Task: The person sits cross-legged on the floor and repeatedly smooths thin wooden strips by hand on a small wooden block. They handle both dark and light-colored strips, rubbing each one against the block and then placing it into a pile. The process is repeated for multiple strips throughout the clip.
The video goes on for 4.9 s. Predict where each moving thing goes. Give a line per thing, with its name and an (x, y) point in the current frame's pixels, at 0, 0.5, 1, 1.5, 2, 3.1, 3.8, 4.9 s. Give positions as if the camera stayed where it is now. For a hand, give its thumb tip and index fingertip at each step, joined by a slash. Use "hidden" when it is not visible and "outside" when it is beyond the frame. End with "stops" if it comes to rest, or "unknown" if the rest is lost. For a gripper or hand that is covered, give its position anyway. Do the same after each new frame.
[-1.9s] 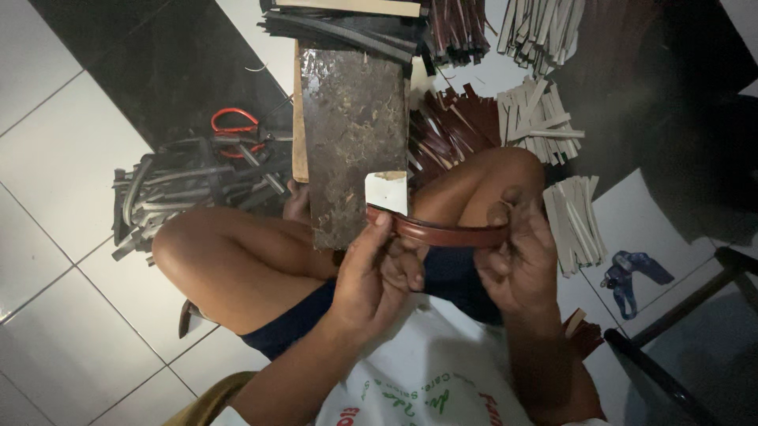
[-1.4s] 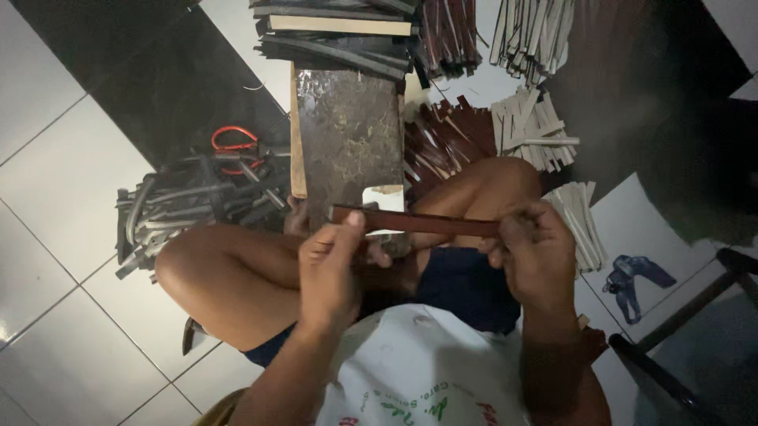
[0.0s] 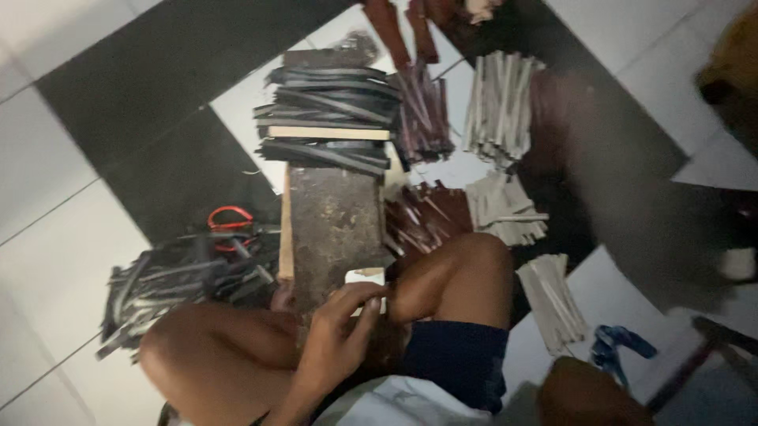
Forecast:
pile of dark red strips: (563, 116) (563, 116) (563, 116) (563, 116) (563, 116) (579, 119) (598, 128) (594, 130)
pile of cream strips with dark edges: (500, 106) (500, 106) (500, 106) (500, 106) (500, 106) (500, 106) (500, 106) (542, 106)
left hand: (373, 305)/(380, 292) (344, 313)/(349, 301) (334, 321)/(337, 309) (332, 312)/(336, 303) (336, 302)/(337, 295) (386, 231)/(383, 220) (386, 223)/(386, 212) (393, 218)/(393, 206)
right hand: (542, 327)/(568, 292) (491, 331)/(508, 308) (378, 145)/(386, 132) (376, 155)/(384, 149) (453, 129)/(465, 112) (539, 135)/(579, 107) (554, 140)/(602, 121) (481, 102)/(521, 78)

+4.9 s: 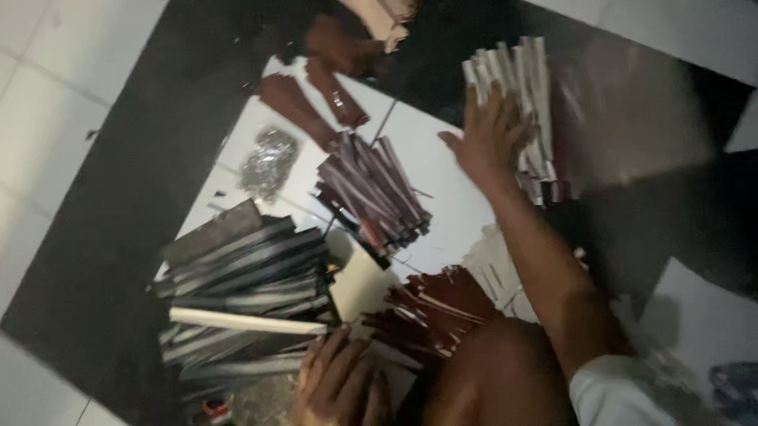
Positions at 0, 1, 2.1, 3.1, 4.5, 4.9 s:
cream strip with dark backing: (249, 322) (249, 322) (246, 318) (309, 228) (373, 213) (373, 213)
pile of cream strips with dark edges: (515, 112) (510, 128) stops
pile of glossy maroon strips: (373, 195) (426, 139) (412, 169) (412, 169) (431, 144) (426, 146)
left hand: (376, 377)/(371, 359) (376, 379)/(371, 352) (347, 375)/(346, 352) (293, 398)/(273, 369) (289, 397)/(278, 365) (290, 402)/(276, 374)
right hand: (438, 135)/(473, 85) (395, 168)/(419, 109) (359, 256)/(362, 243) (358, 282)/(358, 266) (427, 192)/(433, 179) (546, 284)/(564, 238)

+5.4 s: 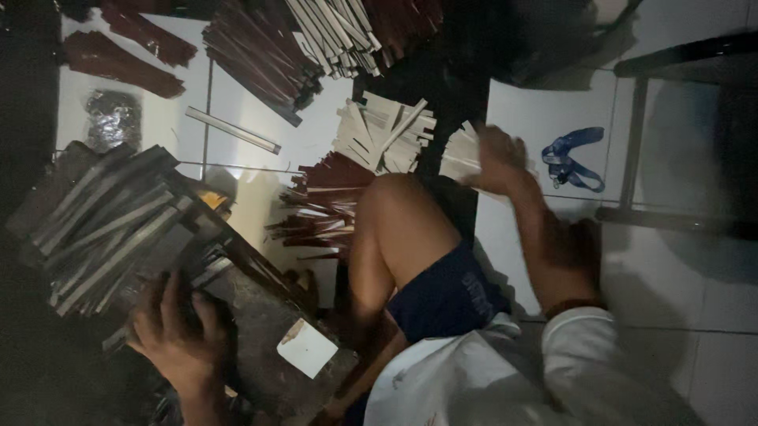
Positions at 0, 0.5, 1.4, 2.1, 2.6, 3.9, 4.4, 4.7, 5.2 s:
bundle of plain cream strips: (474, 156) (468, 169) (432, 76) (173, 246) (96, 304) (87, 331) stops
black strip: hidden hidden hidden hidden hidden (236, 331) (255, 320) (266, 329) (272, 333)
left hand: (195, 299)/(176, 279) (206, 287)/(167, 267) (200, 285)/(184, 261) (16, 233)/outside (161, 312)/(112, 294) (203, 358)/(183, 347) (204, 348)/(186, 344) (218, 351)/(201, 346) (233, 353)/(214, 347)
right hand: (459, 184)/(479, 120) (462, 192)/(488, 174) (432, 120)/(431, 86) (238, 227)/(196, 193) (194, 271)/(123, 243) (271, 317)/(264, 306) (153, 293)/(135, 294) (178, 309)/(164, 304) (208, 319)/(199, 317)

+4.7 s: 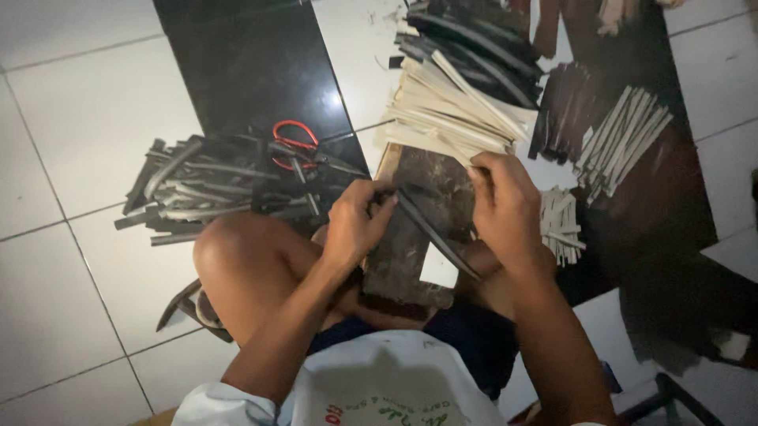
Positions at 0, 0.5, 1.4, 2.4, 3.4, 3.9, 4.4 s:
black strip: (435, 232) (435, 239) (418, 232) (416, 237) (419, 227) (420, 228) (400, 209)
cream strip: hidden (449, 185) (429, 235) (422, 236) (419, 232) (418, 233) (395, 210)
left hand: (393, 200)/(389, 184) (395, 212)/(393, 195) (395, 208)/(392, 196) (394, 224)/(406, 214) (387, 235)/(402, 213) (395, 246)/(411, 224) (388, 244)/(405, 215)
right hand: (471, 170)/(475, 160) (456, 191)/(459, 185) (432, 235)/(435, 233) (429, 246)/(431, 240) (434, 245)/(441, 241) (434, 249)/(443, 246) (415, 230)/(426, 224)

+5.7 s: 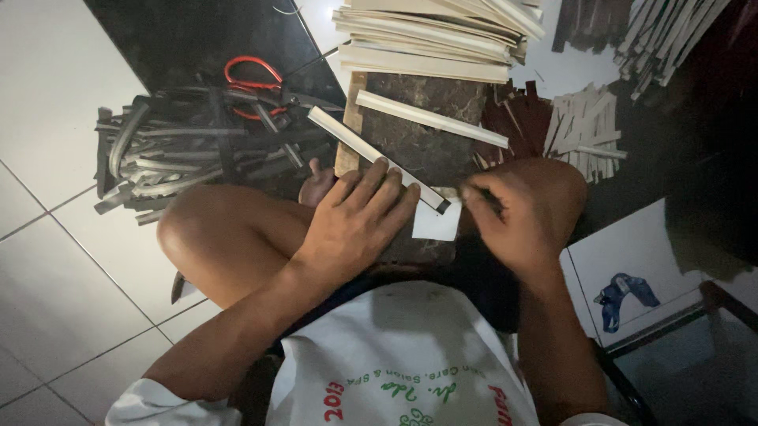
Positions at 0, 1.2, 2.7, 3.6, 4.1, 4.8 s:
black strip: (385, 157) (376, 151) outside hidden hidden hidden
cream strip: (375, 157) (376, 154) outside hidden hidden hidden
left hand: (394, 218)/(412, 185) (403, 220)/(414, 188) (429, 159)/(435, 140) (356, 96)/(338, 68) (373, 66)/(370, 42) (346, 108)/(347, 92)
right hand: (462, 193)/(462, 181) (431, 207)/(440, 187) (578, 70)/(573, 64) outside outside outside

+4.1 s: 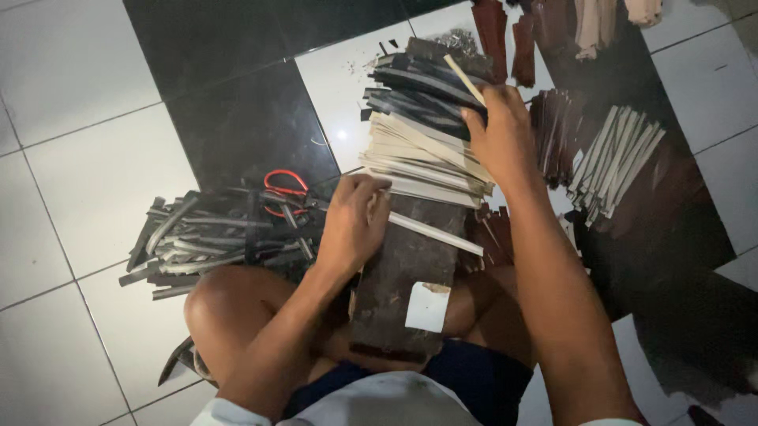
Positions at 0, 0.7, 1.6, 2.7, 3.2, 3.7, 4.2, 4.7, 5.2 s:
cream strip: (469, 83) (447, 84) (416, 230) (412, 274) (407, 272) (406, 272) (404, 274) (405, 275) (409, 281)
small bunch of black strips: hidden (435, 73) (411, 207) stops
black strip: hidden hidden (411, 244) (394, 272) (396, 271) (397, 272) (396, 274) (399, 276) (405, 284)
left hand: (383, 197)/(382, 182) (361, 223)/(362, 212) (361, 238)/(351, 219) (375, 257)/(368, 242) (369, 254)/(365, 242) (372, 248)/(367, 241) (372, 247)/(369, 241) (381, 250)/(367, 237) (377, 271)/(388, 264)
right hand: (466, 113)/(479, 88) (465, 100)/(470, 85) (451, 258)/(453, 245) (415, 278)/(416, 272) (410, 271)/(414, 271) (410, 272)/(415, 273) (409, 273)/(413, 271) (409, 275)/(417, 274) (414, 285)/(431, 286)

